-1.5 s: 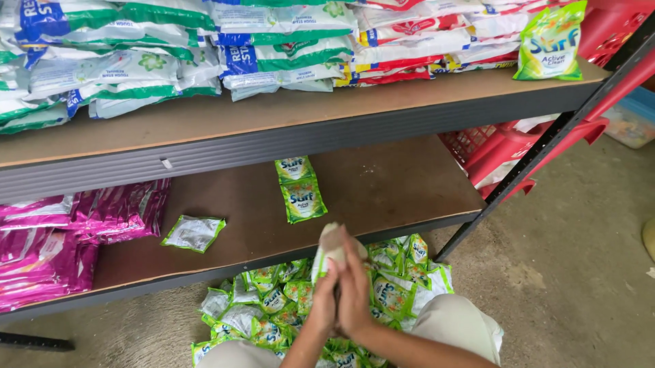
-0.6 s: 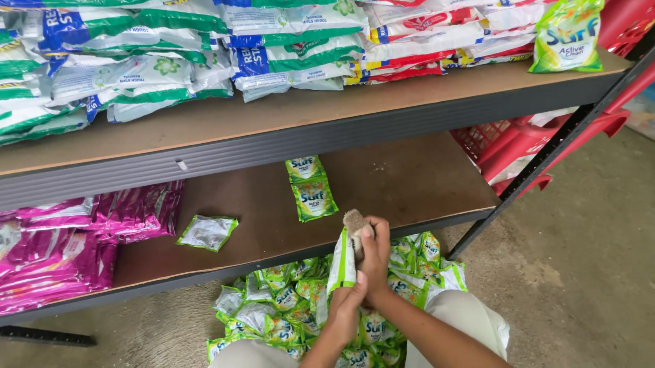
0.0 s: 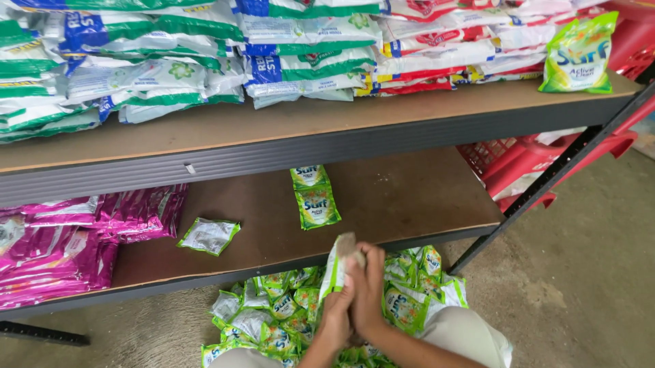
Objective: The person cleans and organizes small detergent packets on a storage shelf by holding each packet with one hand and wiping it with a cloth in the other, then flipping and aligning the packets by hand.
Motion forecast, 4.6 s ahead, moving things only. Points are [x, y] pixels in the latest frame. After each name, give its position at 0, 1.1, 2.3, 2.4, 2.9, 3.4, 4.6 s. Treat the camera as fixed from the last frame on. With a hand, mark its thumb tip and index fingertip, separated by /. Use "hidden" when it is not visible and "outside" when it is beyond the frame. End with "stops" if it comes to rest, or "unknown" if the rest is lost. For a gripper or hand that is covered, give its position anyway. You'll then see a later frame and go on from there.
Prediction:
strip of green Surf detergent sachets: [334, 271] [334, 265] [338, 255] [342, 261] [334, 258] [336, 262] [329, 259]
brown and beige wiping cloth: [349, 250] [350, 272] [348, 265] [358, 239] [358, 285] [347, 256] [346, 263]
left hand: [346, 278]/[362, 273] [341, 275]/[366, 273] [326, 262]/[349, 243] [327, 264]/[356, 249] [290, 247]/[334, 227] [316, 252]/[349, 245] [334, 262]/[355, 249]
right hand: [359, 257]/[357, 251] [354, 279]/[356, 268] [353, 277]/[353, 243] [362, 249]/[360, 224] [354, 235]/[348, 235] [350, 263]/[360, 238] [350, 285]/[351, 250]

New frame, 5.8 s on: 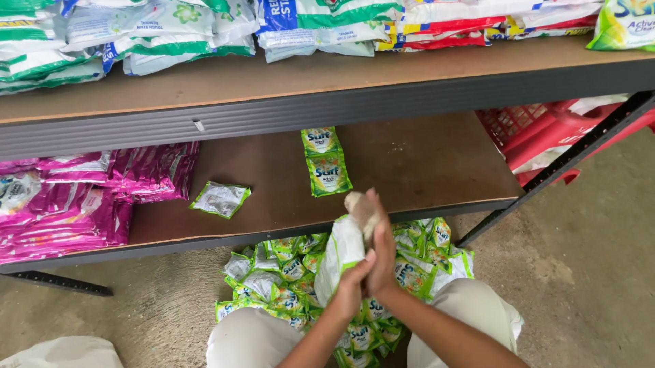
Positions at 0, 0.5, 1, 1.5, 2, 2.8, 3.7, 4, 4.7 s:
strip of green Surf detergent sachets: [340, 256] [337, 255] [329, 248] [339, 251] [337, 254] [340, 233] [347, 230] [349, 217] [339, 221]
brown and beige wiping cloth: [361, 213] [354, 214] [353, 238] [360, 237] [361, 237] [357, 260] [366, 222] [354, 238] [355, 235]
left hand: [368, 253]/[378, 245] [354, 243]/[366, 226] [341, 238]/[358, 219] [357, 246]/[376, 243] [355, 251]/[374, 244] [343, 244]/[367, 241] [328, 233]/[360, 222] [324, 231]/[358, 219] [312, 224]/[350, 205]
right hand: [381, 229]/[369, 199] [375, 231]/[363, 199] [359, 243]/[355, 228] [368, 235]/[362, 228] [364, 238]/[359, 233] [364, 243]/[358, 234] [367, 216]/[369, 210] [354, 239]/[358, 224] [349, 226]/[353, 210]

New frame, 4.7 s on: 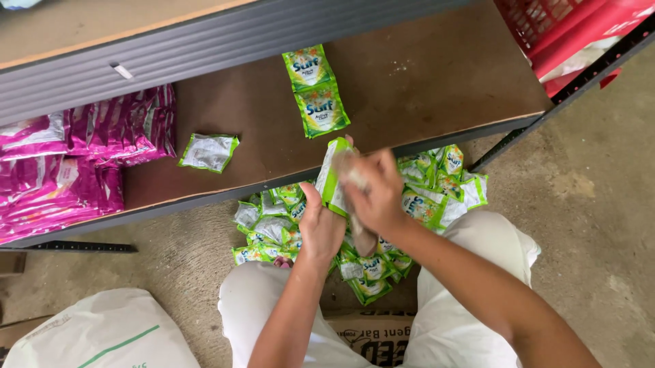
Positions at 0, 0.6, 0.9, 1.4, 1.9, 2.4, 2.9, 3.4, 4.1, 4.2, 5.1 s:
strip of green Surf detergent sachets: [334, 176] [342, 167] [339, 176] [337, 174] [332, 171] [329, 172] [336, 174] [322, 182] [322, 179] [320, 179] [316, 181]
brown and beige wiping cloth: [354, 189] [345, 204] [357, 200] [352, 203] [344, 201] [338, 211] [336, 213] [397, 212] [380, 175] [356, 187] [342, 191]
left hand: [302, 182]/[346, 155] [301, 183]/[346, 177] [305, 186]/[350, 163] [302, 183]/[348, 159] [290, 183]/[339, 155] [282, 181]/[331, 150] [285, 183]/[336, 150] [241, 173]/[314, 139] [322, 179]/[328, 142] [305, 173]/[327, 142] [284, 176]/[320, 144]
right hand: [346, 180]/[349, 161] [340, 201]/[337, 185] [349, 179]/[352, 165] [348, 182]/[349, 171] [343, 192]/[347, 179] [339, 200]/[341, 192] [340, 211]/[341, 198] [367, 167]/[358, 148] [365, 155]/[375, 135] [346, 181]/[353, 159] [335, 191]/[339, 169]

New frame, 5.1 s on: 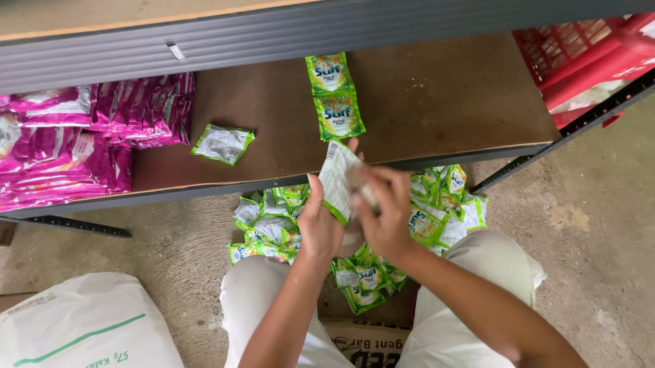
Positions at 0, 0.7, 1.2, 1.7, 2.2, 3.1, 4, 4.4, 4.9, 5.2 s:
strip of green Surf detergent sachets: [338, 182] [339, 179] [342, 181] [351, 182] [346, 184] [338, 192] [359, 193] [333, 194] [335, 189] [330, 198]
brown and beige wiping cloth: [361, 194] [351, 211] [358, 208] [375, 202] [391, 196] [360, 210] [352, 221] [352, 253] [350, 242] [361, 201]
left hand: [308, 173]/[344, 146] [290, 168]/[344, 143] [284, 165]/[348, 142] [319, 172]/[360, 149] [292, 169]/[351, 138] [290, 178]/[339, 141] [323, 169]/[369, 156] [286, 160]/[351, 148] [287, 159]/[351, 144] [293, 166]/[341, 147]
right hand: [354, 194]/[360, 172] [358, 205]/[344, 192] [365, 203]/[355, 192] [373, 191]/[369, 178] [407, 152]/[417, 132] [351, 213]/[349, 196] [354, 221]/[346, 215] [352, 243]/[333, 238] [360, 229]/[340, 224] [349, 199]/[357, 182]

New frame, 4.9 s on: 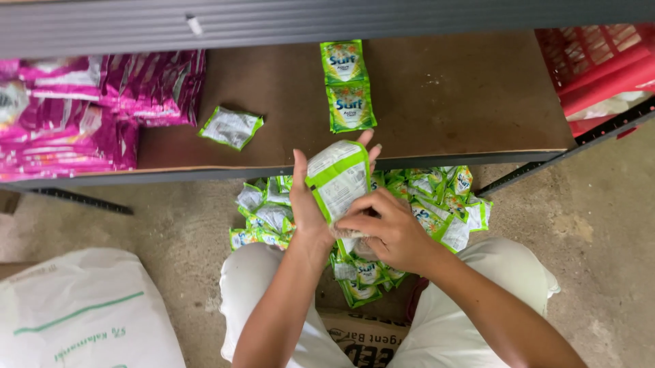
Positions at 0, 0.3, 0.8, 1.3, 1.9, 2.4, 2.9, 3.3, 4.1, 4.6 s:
strip of green Surf detergent sachets: [341, 184] [335, 193] [349, 196] [321, 188] [356, 179] [356, 191] [355, 185] [356, 187] [356, 181] [364, 183]
brown and beige wiping cloth: [354, 239] [382, 197] [410, 202] [404, 252] [444, 177] [413, 176] [408, 192] [401, 177] [375, 203] [435, 197]
left hand: [293, 151]/[358, 139] [299, 159]/[347, 141] [317, 165]/[356, 149] [269, 154]/[341, 140] [353, 175]/[356, 144] [320, 178]/[363, 161] [308, 173]/[358, 147] [338, 175]/[363, 151] [329, 164]/[364, 146] [337, 159]/[374, 144]
right hand: [364, 226]/[344, 220] [354, 195]/[362, 178] [365, 186]/[373, 176] [344, 223]/[330, 200] [398, 171]/[406, 159] [375, 186]/[375, 161] [377, 173]/[379, 156] [374, 180]/[375, 162] [356, 205]/[356, 189] [409, 168]/[407, 153]

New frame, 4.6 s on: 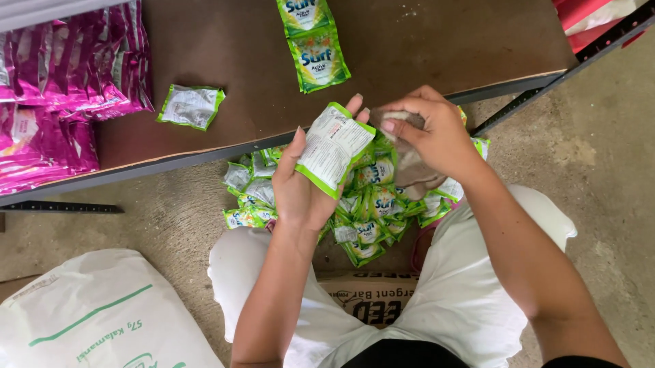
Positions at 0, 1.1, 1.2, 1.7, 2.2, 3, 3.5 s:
strip of green Surf detergent sachets: [335, 149] [374, 143] [376, 138] [418, 104] [360, 162] [356, 163] [356, 170]
brown and beige wiping cloth: [411, 158] [402, 180] stops
left hand: [299, 126]/[342, 102] [267, 121]/[310, 106] [306, 132]/[330, 120] [378, 168]/[378, 160] [349, 152]/[334, 163] [349, 149]/[333, 150] [352, 150]/[327, 127]
right hand: [386, 125]/[383, 107] [387, 114]/[379, 129] [400, 105]/[388, 121] [484, 52]/[443, 56] [403, 121]/[399, 114] [367, 151]/[364, 127] [375, 148]/[369, 138]

